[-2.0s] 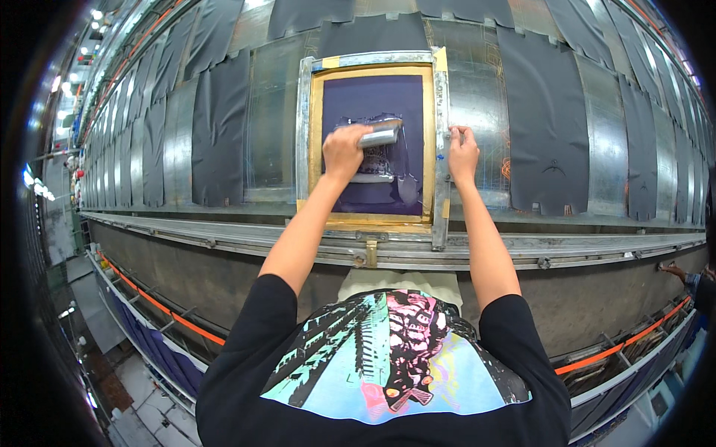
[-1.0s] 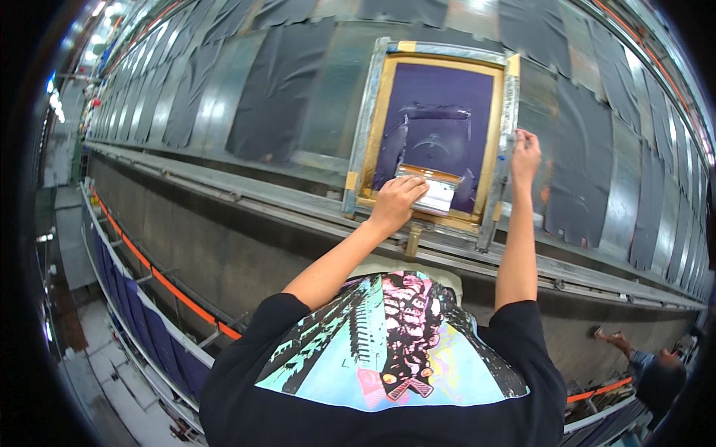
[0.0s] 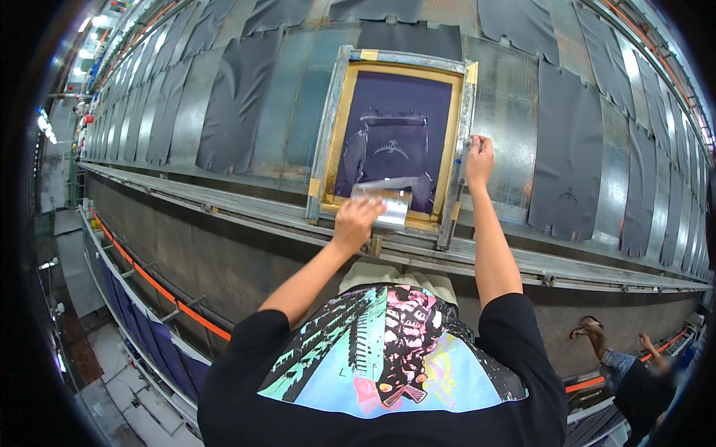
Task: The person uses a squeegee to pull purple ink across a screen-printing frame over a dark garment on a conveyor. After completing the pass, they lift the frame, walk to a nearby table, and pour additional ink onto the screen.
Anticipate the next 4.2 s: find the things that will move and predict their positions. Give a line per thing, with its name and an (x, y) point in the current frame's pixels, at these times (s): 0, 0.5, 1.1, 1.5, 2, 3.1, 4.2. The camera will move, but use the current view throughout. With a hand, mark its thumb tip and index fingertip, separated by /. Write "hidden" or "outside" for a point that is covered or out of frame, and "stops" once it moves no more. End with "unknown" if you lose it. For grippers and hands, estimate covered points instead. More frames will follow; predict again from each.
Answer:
screen-printing frame with purple mesh: (395, 142) (397, 138) (397, 137) (394, 139) (311, 126) (245, 128) (242, 130)
metal-handled squeegee: (380, 206) (389, 166) (393, 172) (392, 163) (311, 178) (229, 122) (231, 119)
left hand: (366, 211)/(384, 200) (376, 167)/(392, 161) (381, 170)/(394, 165) (380, 164)/(392, 160) (301, 191)/(309, 174) (222, 126)/(230, 119) (224, 124)/(230, 119)
right hand: (476, 137)/(475, 137) (477, 136)/(475, 137) (478, 137)/(476, 138) (475, 136)/(472, 138) (400, 99)/(399, 100) (290, 113)/(295, 114) (286, 113)/(291, 114)

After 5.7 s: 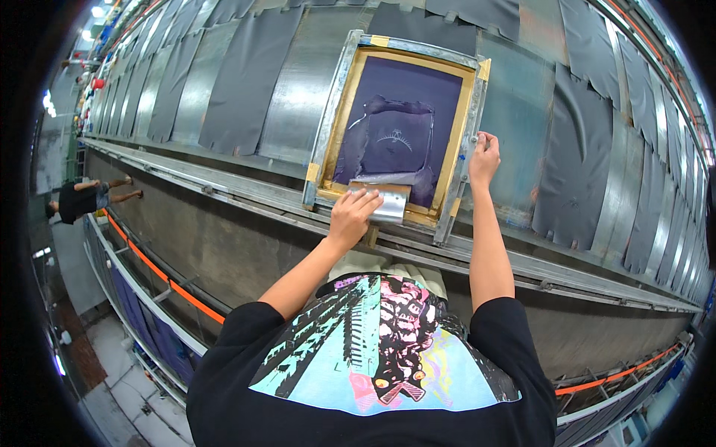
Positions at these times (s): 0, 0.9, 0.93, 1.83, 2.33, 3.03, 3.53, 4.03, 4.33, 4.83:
screen-printing frame with purple mesh: (399, 132) (399, 133) (400, 133) (388, 124) (256, 105) (248, 111) (250, 109) (247, 110) (251, 110) (215, 104)
metal-handled squeegee: (378, 201) (400, 122) (399, 132) (380, 178) (245, 151) (235, 119) (235, 119) (234, 122) (240, 119) (208, 148)
left hand: (364, 208)/(382, 194) (384, 126)/(399, 121) (384, 133)/(400, 126) (366, 185)/(380, 174) (238, 161)/(245, 147) (226, 122)/(235, 113) (228, 120)/(236, 113) (227, 122)/(235, 116) (231, 118)/(240, 114) (202, 158)/(206, 145)
right hand: (484, 134)/(481, 135) (481, 139)/(478, 140) (482, 137)/(479, 139) (486, 116)/(484, 115) (325, 96)/(328, 96) (299, 97)/(303, 99) (302, 97)/(306, 100) (300, 97)/(304, 99) (303, 95)/(308, 97) (266, 80)/(273, 80)

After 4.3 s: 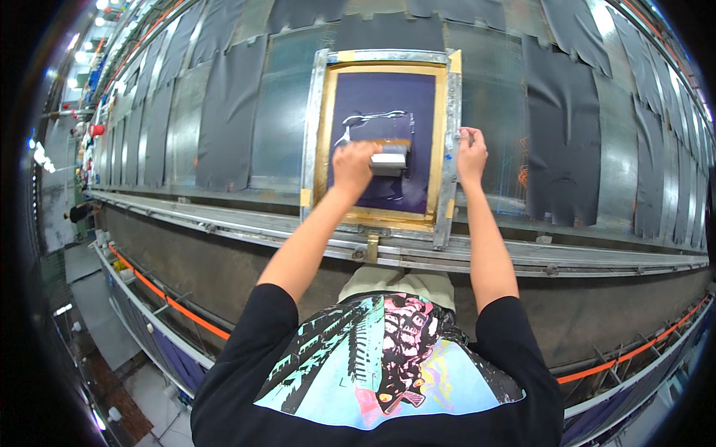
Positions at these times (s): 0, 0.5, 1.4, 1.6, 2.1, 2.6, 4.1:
screen-printing frame with purple mesh: (384, 143) (334, 136) (232, 145) (230, 150) (234, 148) (237, 146) (202, 146)
metal-handled squeegee: (380, 156) (337, 198) (220, 199) (219, 147) (227, 158) (229, 170) (201, 183)
left hand: (366, 155)/(380, 150) (325, 211)/(335, 194) (215, 206)/(221, 194) (212, 149)/(218, 141) (220, 160)/(226, 152) (223, 167)/(229, 161) (199, 189)/(200, 178)
right hand: (466, 130)/(465, 131) (430, 110)/(431, 110) (278, 126)/(283, 126) (275, 131)/(281, 130) (281, 129)/(285, 131) (285, 125)/(290, 126) (241, 126)/(245, 124)

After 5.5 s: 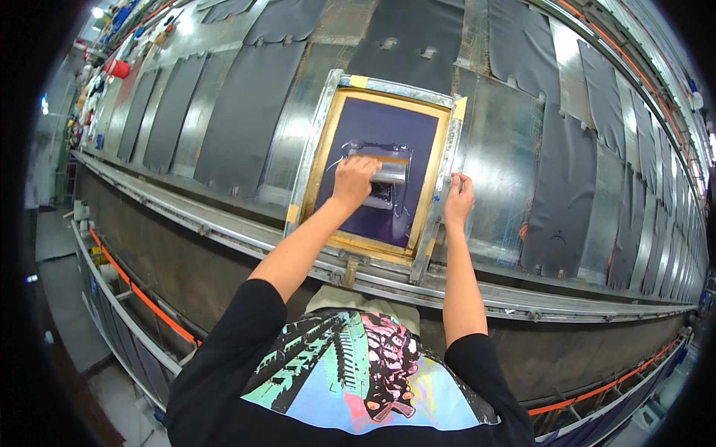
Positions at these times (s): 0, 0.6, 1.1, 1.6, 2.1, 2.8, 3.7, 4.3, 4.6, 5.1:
screen-printing frame with purple mesh: (376, 170) (378, 167) (358, 151) (248, 140) (258, 145) (250, 150) (246, 145) (171, 130) (179, 132) (179, 136)
metal-handled squeegee: (380, 171) (378, 196) (339, 222) (230, 192) (230, 185) (236, 143) (232, 186) (167, 166) (159, 174) (170, 133)
left hand: (368, 172)/(379, 165) (364, 197)/(377, 192) (325, 232)/(341, 218) (223, 201)/(232, 188) (224, 192)/(232, 183) (229, 145)/(236, 138) (227, 191)/(233, 184) (163, 173)/(167, 162) (155, 182)/(159, 172) (167, 135)/(170, 130)
right hand: (458, 177)/(455, 178) (462, 171)/(458, 171) (463, 146)/(462, 145) (323, 138)/(326, 138) (316, 142)/(320, 142) (305, 143)/(309, 142) (322, 134)/(325, 136) (205, 120)/(211, 119) (204, 122)/(209, 122) (203, 126)/(208, 126)

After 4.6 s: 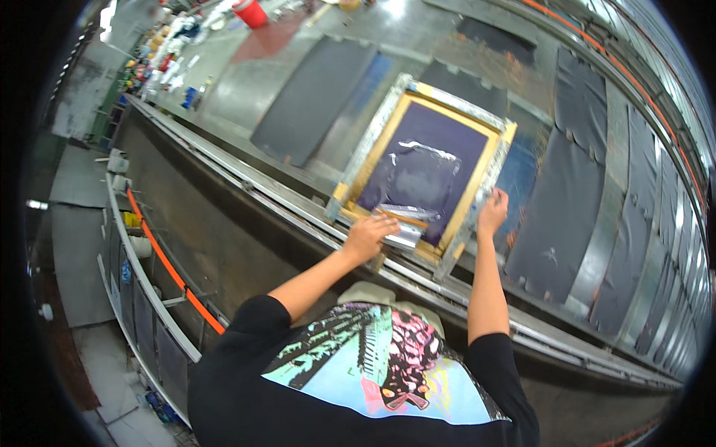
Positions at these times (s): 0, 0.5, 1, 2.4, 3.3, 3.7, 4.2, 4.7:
screen-printing frame with purple mesh: (423, 171) (420, 176) (421, 176) (309, 122) stops
metal-handled squeegee: (396, 229) (424, 172) (427, 164) (295, 166) (299, 113) (297, 110) (297, 117) (280, 152)
left hand: (381, 236)/(399, 228) (414, 172)/(426, 168) (415, 166)/(426, 164) (286, 173)/(296, 160) (289, 114)/(299, 109) (289, 110)/(298, 105) (289, 115)/(298, 111) (273, 151)/(280, 146)
right hand: (496, 191)/(495, 190) (492, 193)/(491, 193) (492, 194)/(491, 194) (376, 130)/(378, 130) (357, 125)/(360, 128) (358, 121)/(361, 123) (360, 124)/(363, 127) (364, 122)/(367, 123)

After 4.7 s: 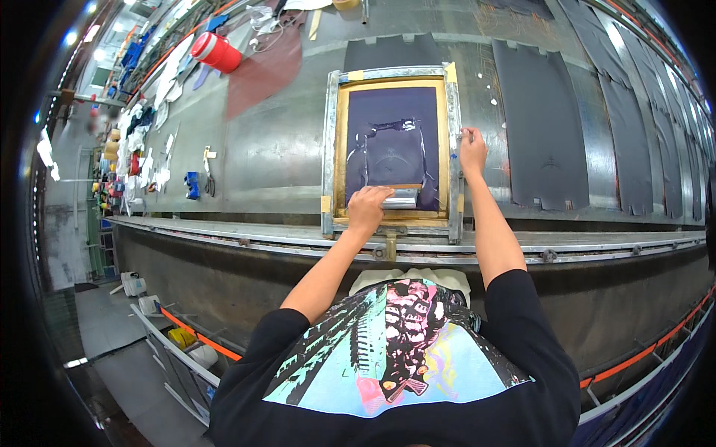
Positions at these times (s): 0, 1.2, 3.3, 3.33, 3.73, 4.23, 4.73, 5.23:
screen-printing frame with purple mesh: (392, 151) (391, 146) (135, 283) (134, 288) (138, 309) (120, 283) (109, 270) (106, 274)
metal-handled squeegee: (394, 197) (391, 168) (154, 326) (155, 330) (167, 342) (138, 314) (124, 297) (121, 297)
left hand: (382, 199)/(391, 189) (380, 181)/(395, 164) (151, 332)/(154, 326) (152, 336)/(156, 330) (163, 349)/(172, 345) (135, 320)/(140, 317) (121, 302)/(127, 299) (119, 301)/(124, 300)
right hand: (466, 130)/(465, 130) (464, 130)/(461, 129) (126, 230)/(129, 228) (123, 237)/(126, 236) (120, 285)/(122, 285) (109, 255)/(111, 255) (101, 246)/(102, 246) (97, 256)/(98, 256)

